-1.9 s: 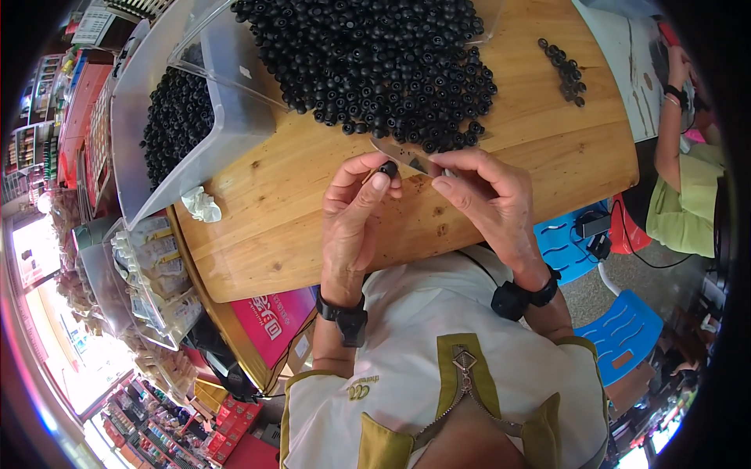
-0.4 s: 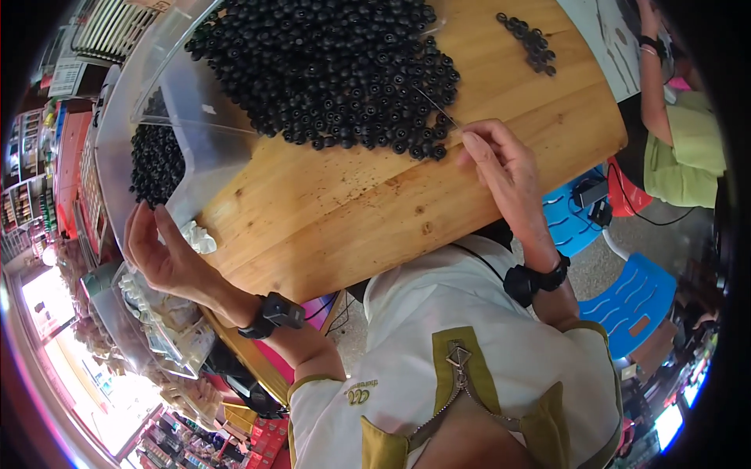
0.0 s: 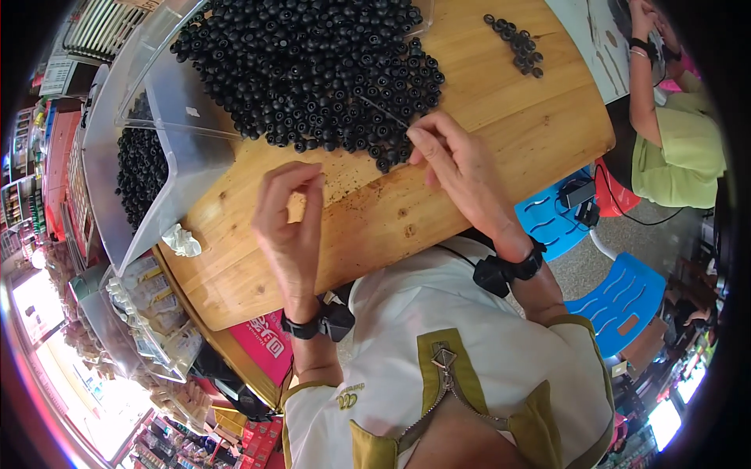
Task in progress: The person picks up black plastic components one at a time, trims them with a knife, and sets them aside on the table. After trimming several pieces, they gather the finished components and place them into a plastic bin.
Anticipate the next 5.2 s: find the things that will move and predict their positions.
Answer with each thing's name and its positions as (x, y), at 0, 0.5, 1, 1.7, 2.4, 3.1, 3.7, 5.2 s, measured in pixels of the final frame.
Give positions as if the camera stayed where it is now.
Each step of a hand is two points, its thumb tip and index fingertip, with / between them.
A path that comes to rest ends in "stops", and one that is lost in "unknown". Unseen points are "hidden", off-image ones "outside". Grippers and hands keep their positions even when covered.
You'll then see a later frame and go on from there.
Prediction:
small knife: (399, 122) (364, 120) (439, 54) (403, 60) (433, 92) (440, 116) (418, 123) (347, 224)
black plastic bead: hidden hidden hidden (242, 148) (248, 157) (254, 166) (324, 188) (318, 218)
left hand: (317, 180)/(315, 170) (340, 182)/(340, 171) (298, 179)/(292, 164) (313, 174)/(302, 153) (250, 175)/(244, 151) (253, 174)/(251, 159) (320, 204)/(313, 175) (314, 240)/(308, 208)
right hand: (417, 134)/(415, 139) (383, 130)/(389, 129) (449, 70)/(442, 42) (421, 79)/(409, 51) (446, 114)/(441, 93) (447, 135)/(441, 124) (424, 146)/(430, 132) (370, 236)/(366, 209)

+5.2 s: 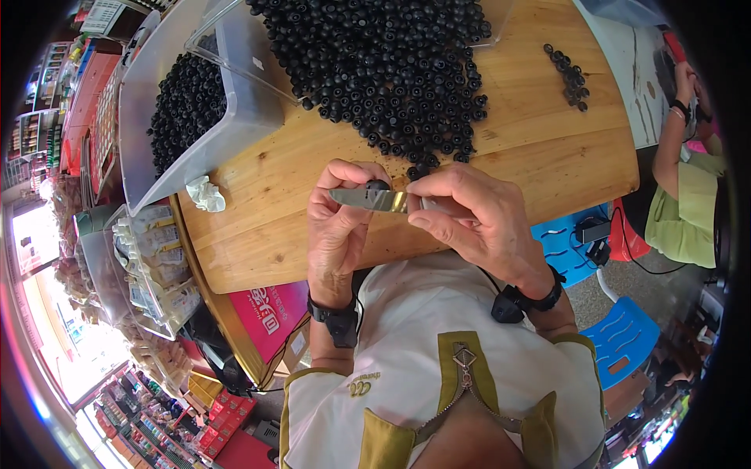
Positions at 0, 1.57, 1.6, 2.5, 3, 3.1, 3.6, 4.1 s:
small knife: (397, 202) (462, 152) (462, 153) (389, 204) (451, 134) (460, 132) (457, 139) (463, 146)
black plastic bead: hidden hidden hidden (378, 185) (354, 206) (326, 176) hidden hidden
left hand: (363, 210)/(361, 179) (411, 185)/(400, 165) (411, 185)/(401, 165) (372, 211)/(365, 174) (348, 220)/(351, 188) (322, 190)/(316, 169) (211, 148)/(198, 132) (409, 156)/(403, 134)
right hand: (416, 218)/(418, 191) (477, 171)/(477, 158) (476, 172)/(477, 159) (406, 221)/(408, 191) (468, 156)/(466, 140) (474, 154)/(475, 139) (470, 160)/(471, 146) (476, 165)/(478, 153)

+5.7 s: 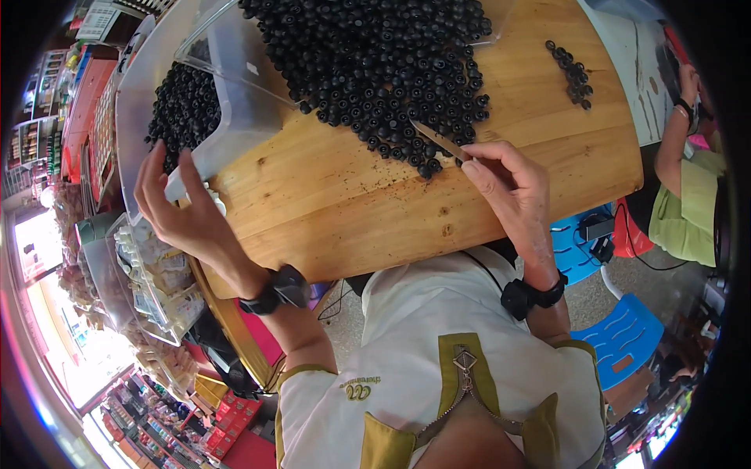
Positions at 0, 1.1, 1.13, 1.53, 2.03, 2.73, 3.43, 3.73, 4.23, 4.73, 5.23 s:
small knife: (451, 148) (441, 161) (439, 161) (390, 197) (378, 214) (468, 137) (467, 140) (471, 136) (426, 165) (385, 198) (386, 206)
black plastic bead: hidden (382, 156) (382, 157) (364, 183) (364, 197) hidden hidden hidden hidden hidden hidden
black plastic bead: hidden hidden hidden hidden hidden hidden (375, 142) (376, 143) (378, 155) (368, 178) (361, 190)
left hand: (187, 154)/(170, 145) (382, 169)/(374, 152) (382, 171)/(374, 153) (362, 205)/(350, 178) (359, 220)/(353, 188) (167, 153)/(148, 146) (374, 152)/(366, 138) (380, 156)/(368, 142) (378, 167)/(369, 150) (351, 201)/(356, 165) (346, 209)/(341, 186)
right hand: (468, 167)/(466, 152) (461, 178)/(459, 162) (459, 178)/(457, 163) (408, 219)/(410, 192) (397, 234)/(392, 199) (482, 159)/(481, 146) (480, 160)/(480, 146) (482, 158)/(481, 143) (452, 181)/(448, 165) (405, 216)/(404, 187) (409, 220)/(405, 190)

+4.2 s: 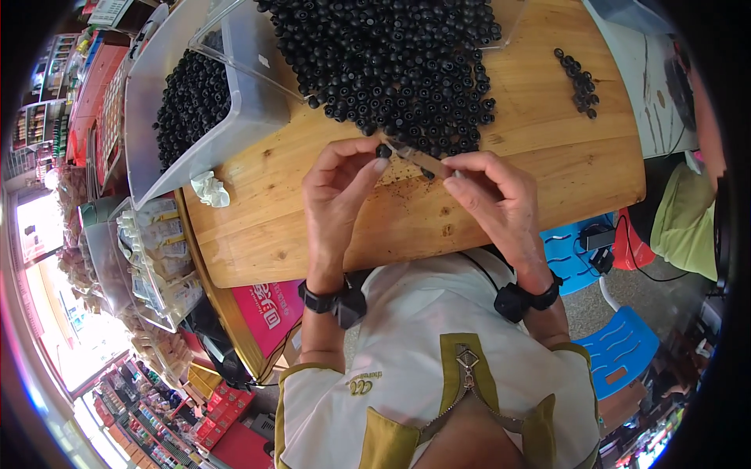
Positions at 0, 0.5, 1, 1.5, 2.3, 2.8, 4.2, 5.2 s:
small knife: (429, 163) (387, 193) (388, 201) (466, 136) (466, 146) (447, 160) (478, 141) (468, 154)
black plastic bead: (383, 151) (371, 172) (364, 184) (187, 153) hidden hidden hidden hidden
black plastic bead: hidden hidden hidden hidden (402, 150) (393, 173) (231, 141) hidden
left hand: (382, 164)/(374, 147) (354, 194)/(361, 160) (349, 202)/(345, 180) (192, 162)/(174, 158) (402, 161)/(389, 149) (387, 187)/(384, 166) (229, 152)/(217, 145) (430, 183)/(417, 169)
right hand: (454, 181)/(451, 164) (406, 212)/(407, 183) (409, 215)/(407, 186) (481, 157)/(481, 142) (478, 167)/(479, 152) (463, 179)/(462, 161) (492, 166)/(491, 146) (482, 174)/(483, 160)

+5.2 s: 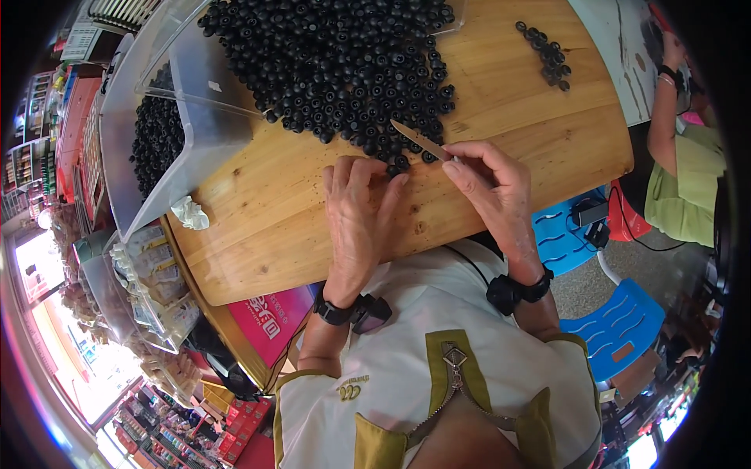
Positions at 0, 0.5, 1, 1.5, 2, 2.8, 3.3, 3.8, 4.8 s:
small knife: (432, 148) (399, 180) (353, 220) (399, 143) (433, 136) (437, 133) (404, 155) (359, 194) (357, 205)
black plastic bead: (392, 171) (356, 193) (344, 200) (325, 228) (141, 192) hidden hidden hidden hidden
black plastic bead: hidden hidden hidden hidden hidden (380, 154) (350, 172) (344, 175) (346, 190)
left hand: (398, 182)/(383, 169) (354, 212)/(351, 179) (322, 229)/(332, 188) (307, 240)/(318, 214) (145, 183)/(132, 184) (379, 167)/(376, 150) (334, 178)/(340, 156) (320, 198)/(335, 164) (318, 207)/(336, 180)
right hand: (448, 168)/(448, 152) (426, 195)/(422, 170) (375, 239)/(371, 206) (428, 166)/(423, 143) (451, 154)/(449, 139) (451, 153)/(450, 140) (426, 175)/(425, 154) (379, 211)/(372, 182) (379, 219)/(373, 189)

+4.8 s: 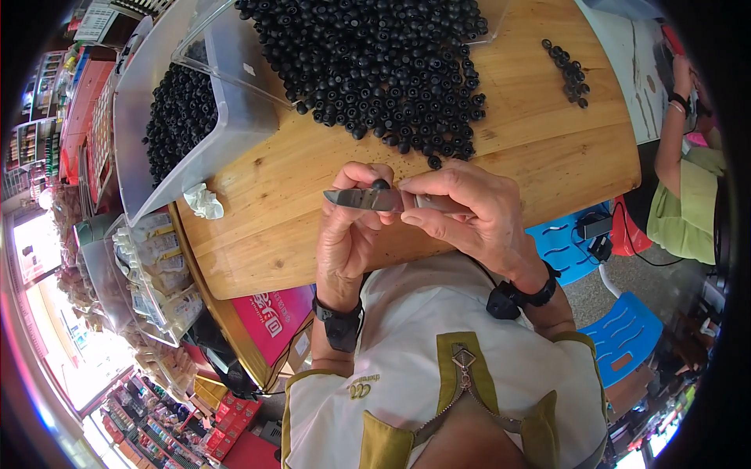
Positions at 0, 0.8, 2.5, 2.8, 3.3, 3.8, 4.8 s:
small knife: (392, 200) (420, 156) (450, 162) (408, 199) (406, 209) (473, 135) (466, 141)
black plastic bead: (380, 185) (367, 214) hidden hidden hidden hidden hidden
black plastic bead: hidden hidden (415, 171) (391, 177) (384, 194) (151, 160) hidden
left hand: (353, 200)/(369, 175) (352, 212)/(355, 195) (421, 185)/(409, 163) (382, 197)/(373, 171) (383, 215)/(371, 186) (160, 160)/(144, 157) (420, 174)/(413, 151)
right hand: (412, 215)/(410, 186) (444, 178)/(441, 155) (467, 175)/(468, 158) (428, 215)/(426, 184) (427, 221)/(420, 193) (486, 156)/(485, 144) (480, 160)/(481, 143)

